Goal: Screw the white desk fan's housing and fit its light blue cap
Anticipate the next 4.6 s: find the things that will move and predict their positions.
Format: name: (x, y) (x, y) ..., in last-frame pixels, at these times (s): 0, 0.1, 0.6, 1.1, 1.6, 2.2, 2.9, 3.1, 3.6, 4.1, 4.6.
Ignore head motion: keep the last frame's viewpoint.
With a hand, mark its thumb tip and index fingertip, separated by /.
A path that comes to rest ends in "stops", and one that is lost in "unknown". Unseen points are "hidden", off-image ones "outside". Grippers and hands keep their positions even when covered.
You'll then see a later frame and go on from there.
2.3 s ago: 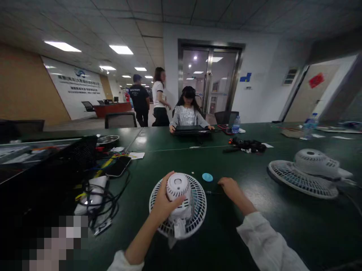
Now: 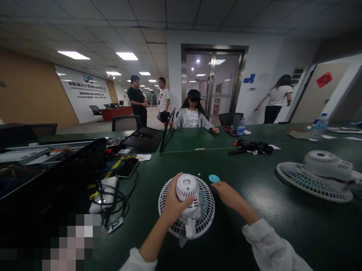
purple-handled screwdriver: (215, 190) (216, 174) (191, 161) (192, 161) (193, 160) (193, 161) (197, 164) stops
right hand: (220, 190)/(210, 186) (221, 177)/(210, 169) (191, 165)/(189, 150) (191, 165)/(189, 150) (192, 164)/(190, 149) (193, 164)/(189, 150) (195, 163)/(192, 154) (196, 162)/(191, 154) (198, 162)/(191, 152) (197, 163)/(190, 154) (195, 164)/(190, 154)

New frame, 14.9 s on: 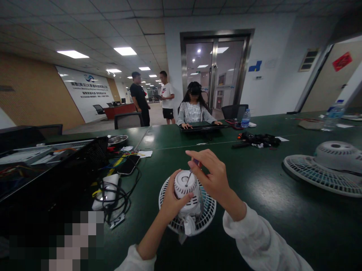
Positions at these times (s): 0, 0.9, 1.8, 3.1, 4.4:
right hand: (190, 162)/(183, 153) (190, 165)/(181, 153) (190, 167)/(180, 152) (188, 166)/(181, 156) (187, 169)/(178, 156)

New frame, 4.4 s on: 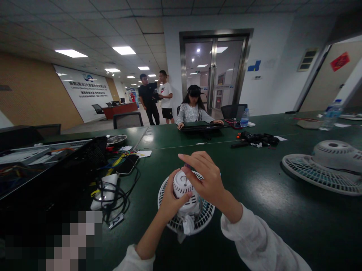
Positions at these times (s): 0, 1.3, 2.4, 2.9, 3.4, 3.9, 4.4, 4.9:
right hand: (185, 168)/(176, 156) (190, 166)/(180, 152) (192, 166)/(180, 150) (193, 165)/(181, 149) (193, 164)/(182, 150) (190, 165)/(180, 151) (186, 168)/(179, 155) (188, 166)/(181, 151)

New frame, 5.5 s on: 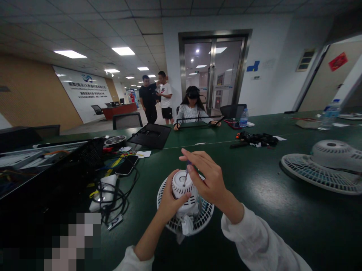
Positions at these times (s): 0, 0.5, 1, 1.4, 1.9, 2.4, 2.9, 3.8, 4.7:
purple-handled screwdriver: (188, 166) (191, 163) (196, 159) (207, 152) (214, 184) (214, 184) hidden hidden hidden
light blue round cap: hidden hidden hidden (212, 174) (212, 174) (217, 173) (179, 175) (180, 178) (180, 179)
right hand: (190, 166)/(179, 150) (188, 163)/(183, 146) (192, 157)/(191, 144) (203, 148)/(205, 135) (212, 177)/(210, 173) (219, 171)/(216, 171) (183, 174)/(178, 174) (183, 176)/(179, 177) (179, 176)/(176, 169)

